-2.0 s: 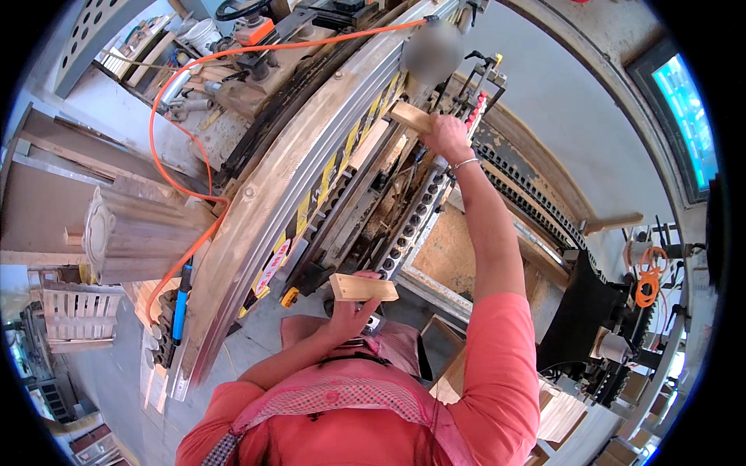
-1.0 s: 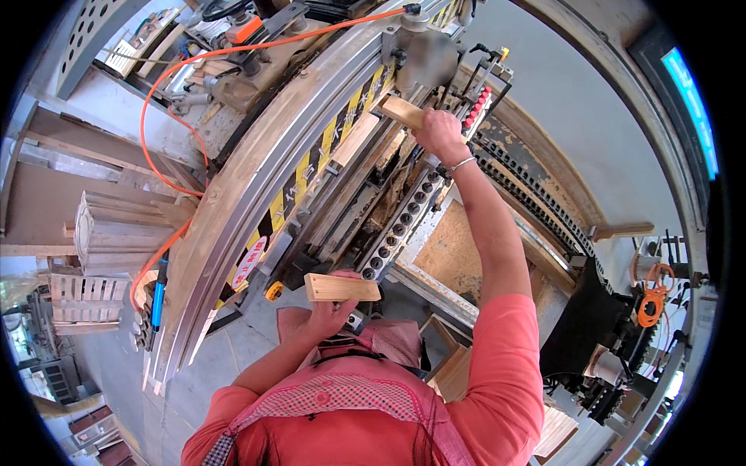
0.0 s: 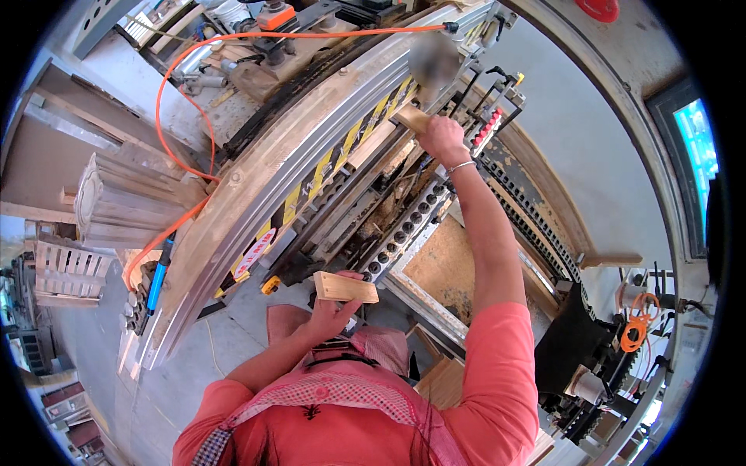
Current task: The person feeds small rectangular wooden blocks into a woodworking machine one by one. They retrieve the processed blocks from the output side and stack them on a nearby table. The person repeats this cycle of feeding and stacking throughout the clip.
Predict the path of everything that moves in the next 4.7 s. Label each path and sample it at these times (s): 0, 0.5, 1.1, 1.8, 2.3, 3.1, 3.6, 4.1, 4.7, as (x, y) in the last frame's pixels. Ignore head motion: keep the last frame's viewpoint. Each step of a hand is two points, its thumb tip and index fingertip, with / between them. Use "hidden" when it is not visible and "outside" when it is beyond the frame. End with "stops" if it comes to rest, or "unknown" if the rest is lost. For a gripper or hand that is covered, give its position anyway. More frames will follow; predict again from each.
small wooden block: (346, 288) (346, 288) (344, 286) (358, 277) (361, 278) (351, 276) stops

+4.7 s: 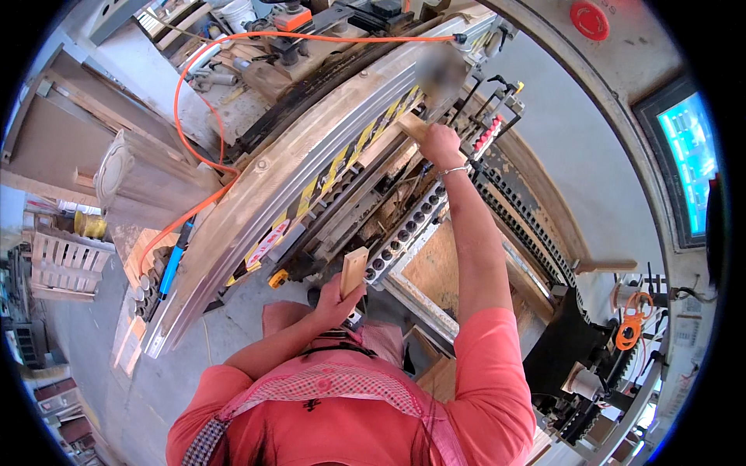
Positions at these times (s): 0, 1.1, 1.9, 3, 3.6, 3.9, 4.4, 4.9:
small wooden block: (353, 271) (366, 270) (144, 322) hidden hidden hidden hidden hidden
small wooden block: (417, 129) (423, 129) (430, 142) (430, 142) (430, 142) (430, 142) (430, 142) (423, 132)
small wooden block: hidden hidden hidden hidden (508, 433) (533, 413) (454, 162) (438, 133)
left hand: (362, 288)/(362, 277) (369, 288)/(362, 272) (135, 321)/(139, 315) (109, 306)/(101, 293) (247, 358)/(248, 350) (285, 348)/(292, 342) (354, 313)/(361, 305) (356, 292)/(360, 279)
right hand: (427, 144)/(432, 138) (427, 142)/(436, 134) (420, 198)/(431, 186) (434, 360)/(441, 358) (498, 432)/(501, 442) (518, 418)/(523, 426) (461, 186)/(477, 179) (446, 157)/(456, 149)

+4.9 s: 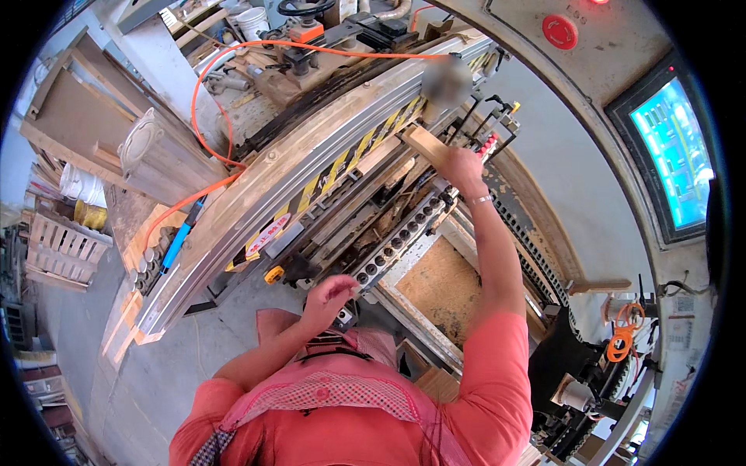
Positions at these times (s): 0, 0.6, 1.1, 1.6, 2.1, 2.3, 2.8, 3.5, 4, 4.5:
small wooden block: (420, 144) (349, 267) (339, 280) stops
small wooden block: (434, 147) (419, 189) (417, 146) stops
left hand: (348, 292)/(352, 280) (363, 274)/(364, 263) (352, 289)/(351, 276) (351, 290)/(349, 274) (351, 291)/(348, 271) (351, 292)/(347, 270) (352, 293)/(348, 269) (354, 297)/(349, 270) (354, 299)/(350, 272) (352, 288)/(351, 263)
right hand: (440, 170)/(450, 163) (431, 223)/(438, 209) (427, 168)/(437, 160) (422, 163)/(437, 157) (423, 162)/(436, 157) (423, 159)/(432, 155) (423, 161)/(433, 156) (417, 157)/(430, 155) stops

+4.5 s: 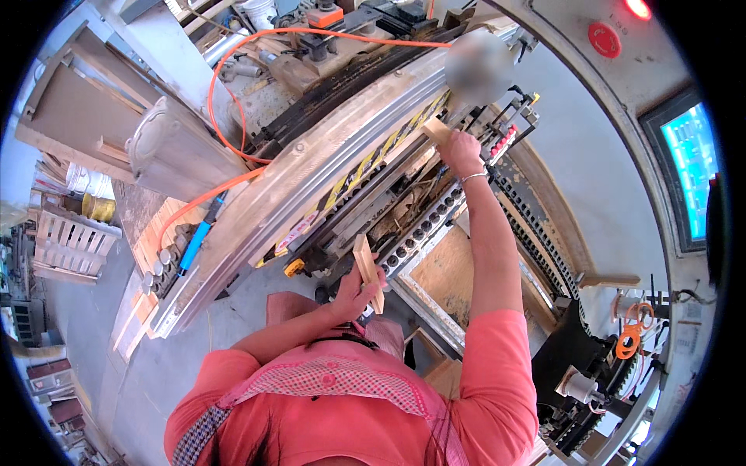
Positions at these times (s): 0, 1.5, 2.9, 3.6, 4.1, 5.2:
small wooden block: (368, 273) (372, 253) (369, 255) (361, 253) (369, 257) (159, 267)
small wooden block: (441, 134) (441, 134) (445, 129) (442, 128) (440, 128) (452, 151)
left hand: (376, 282)/(374, 256) (381, 266)/(383, 256) (380, 268)/(382, 259) (373, 267)/(376, 258) (378, 271)/(373, 252) (147, 263)/(153, 262)
right hand: (440, 146)/(452, 143) (440, 148)/(453, 140) (452, 144)/(460, 140) (450, 143)/(455, 139) (448, 140)/(456, 137) (461, 227)/(468, 216)

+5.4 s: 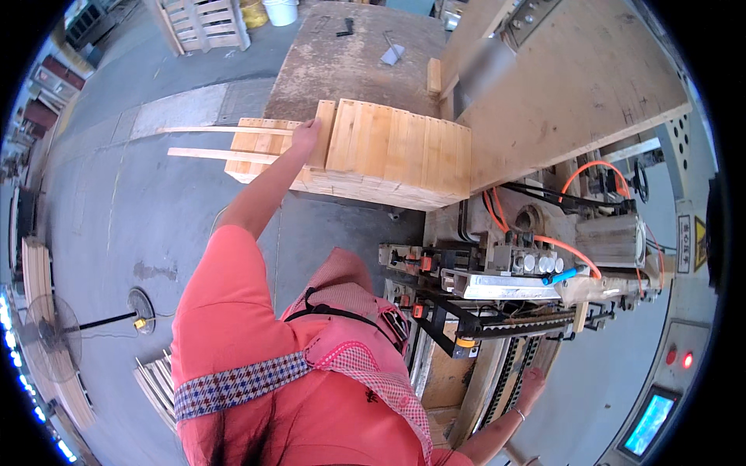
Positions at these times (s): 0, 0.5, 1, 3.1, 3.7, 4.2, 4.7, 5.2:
small wooden block: (579, 317) (579, 317) (579, 317) hidden (516, 340) stops
small wooden block: hidden hidden outside (546, 336) (577, 293) stops
left hand: (317, 120)/(317, 122) (311, 113)/(316, 113) (382, 209)/(393, 195) (524, 344)/(530, 335) (505, 348)/(512, 341) (505, 343)/(513, 337) stops
right hand: (528, 369)/(533, 369) (500, 394)/(502, 400) outside (537, 359)/(545, 349) (569, 307)/(576, 309) (571, 300)/(576, 304) stops

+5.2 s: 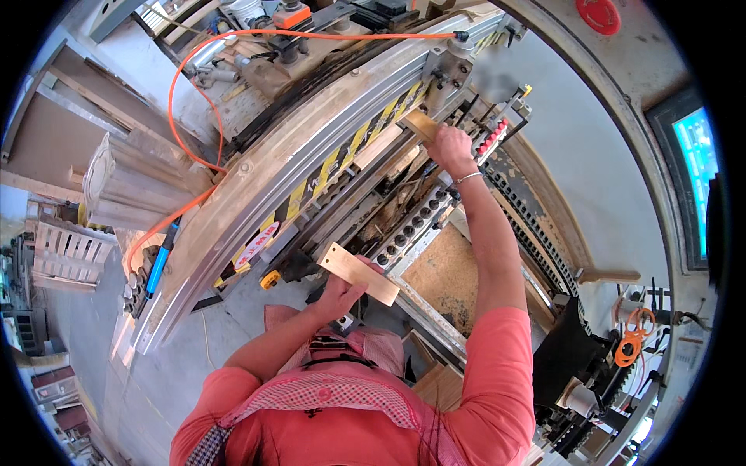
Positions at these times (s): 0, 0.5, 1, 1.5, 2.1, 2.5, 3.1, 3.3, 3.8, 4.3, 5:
left hand: (366, 284)/(370, 262) (363, 278)/(368, 260) (361, 272)/(369, 260) (359, 265)/(371, 262) (374, 273)/(379, 265) (365, 272)/(373, 265) stops

